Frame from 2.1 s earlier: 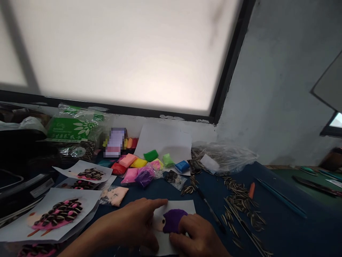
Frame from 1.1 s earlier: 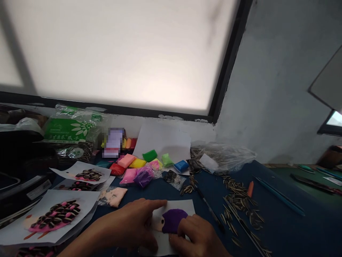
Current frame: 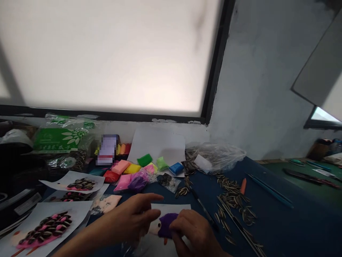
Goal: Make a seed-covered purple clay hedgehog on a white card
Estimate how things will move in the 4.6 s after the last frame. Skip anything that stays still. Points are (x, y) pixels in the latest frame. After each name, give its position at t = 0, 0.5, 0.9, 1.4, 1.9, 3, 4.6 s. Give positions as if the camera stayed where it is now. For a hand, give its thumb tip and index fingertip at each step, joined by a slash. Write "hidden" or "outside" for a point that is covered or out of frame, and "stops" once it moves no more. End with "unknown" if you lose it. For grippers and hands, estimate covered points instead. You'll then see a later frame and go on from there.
clear packet of brown clay: (144, 245) (167, 219) (174, 219) (171, 214) (168, 212) (170, 214) hidden
left hand: (161, 213)/(162, 199) (165, 220)/(171, 192) (169, 222)/(173, 207) (169, 208)/(170, 207) (171, 213)/(174, 206) (177, 217)/(170, 214) (145, 194)/(157, 196)
right hand: (178, 227)/(172, 233) (175, 215)/(175, 228) (176, 217)/(182, 215) (172, 222)/(171, 222) (174, 218)/(168, 221) (171, 220)/(169, 222) (171, 227)/(169, 232)

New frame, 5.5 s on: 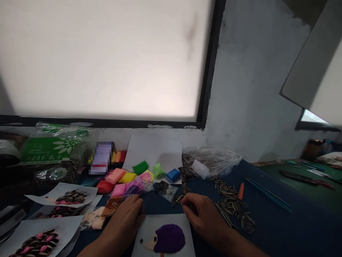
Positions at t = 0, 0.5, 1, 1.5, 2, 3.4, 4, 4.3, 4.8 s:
small brown clay strip: hidden hidden (172, 228) (171, 224) (177, 222) hidden hidden hidden hidden
left hand: (139, 212)/(141, 219) (149, 205)/(155, 207) unknown
right hand: (183, 205)/(182, 213) (174, 211)/(179, 211) (171, 234)/(172, 217) (173, 225)/(172, 221) (175, 218)/(174, 223) (180, 237)/(179, 250) (177, 237)/(176, 249) (177, 236)/(176, 249) (177, 240)/(174, 250)

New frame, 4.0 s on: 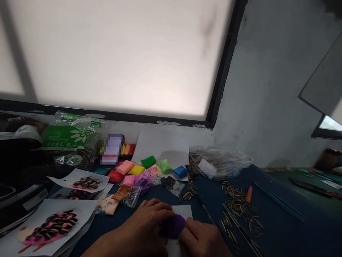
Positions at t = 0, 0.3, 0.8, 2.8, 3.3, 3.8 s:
left hand: (163, 255)/(179, 220) (162, 255)/(178, 223) (162, 256)/(177, 220) (161, 256)/(177, 212) stops
right hand: (185, 231)/(183, 243) (185, 231)/(183, 243) (184, 234)/(182, 243) (184, 237)/(182, 244) (185, 238)/(183, 242) outside/(181, 253)

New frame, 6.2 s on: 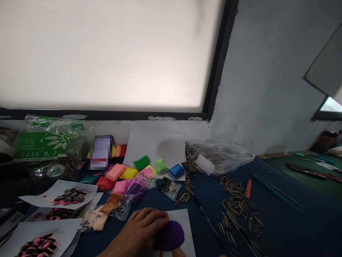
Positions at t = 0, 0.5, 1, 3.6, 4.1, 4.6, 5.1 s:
left hand: (159, 238)/(171, 221) (153, 236)/(162, 204) (142, 212)/(153, 206) unknown

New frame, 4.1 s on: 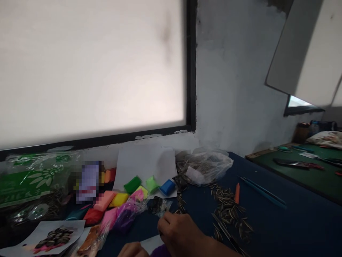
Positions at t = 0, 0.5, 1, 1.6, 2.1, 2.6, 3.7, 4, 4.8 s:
striped sunflower seed: hidden hidden (159, 237) (158, 232) (155, 239) (150, 247) (147, 254) hidden hidden
right hand: (167, 239)/(161, 234) (167, 234)/(161, 235) (166, 236)/(159, 239) (163, 229)/(156, 234) (160, 239)/(154, 242) (158, 246)/(150, 251) (153, 250)/outside (151, 252)/(152, 256) outside

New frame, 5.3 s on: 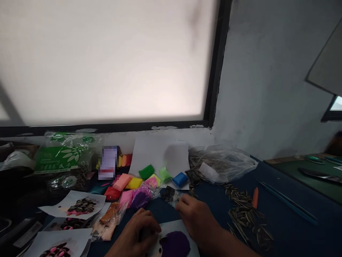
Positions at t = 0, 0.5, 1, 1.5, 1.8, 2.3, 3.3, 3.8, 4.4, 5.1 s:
striped sunflower seed: hidden hidden hidden (173, 219) (173, 228) (165, 234) stops
left hand: (151, 234)/(158, 235) (154, 226)/(158, 228) (155, 220)/(157, 226) (154, 217)/(163, 218) (155, 222)/(164, 227) (153, 224)/(161, 229) (149, 236)/(165, 237) (147, 237)/(162, 241) (154, 230)/(164, 232) (157, 230)/(160, 238)
right hand: (183, 211)/(177, 216) (191, 204)/(187, 212) (188, 201)/(183, 204) (177, 221)/(172, 224) (174, 229)/(168, 232) (167, 243)/(169, 239) (161, 250)/(167, 236) (159, 249)/(165, 236) (168, 238)/(168, 234) (174, 236)/(170, 235)

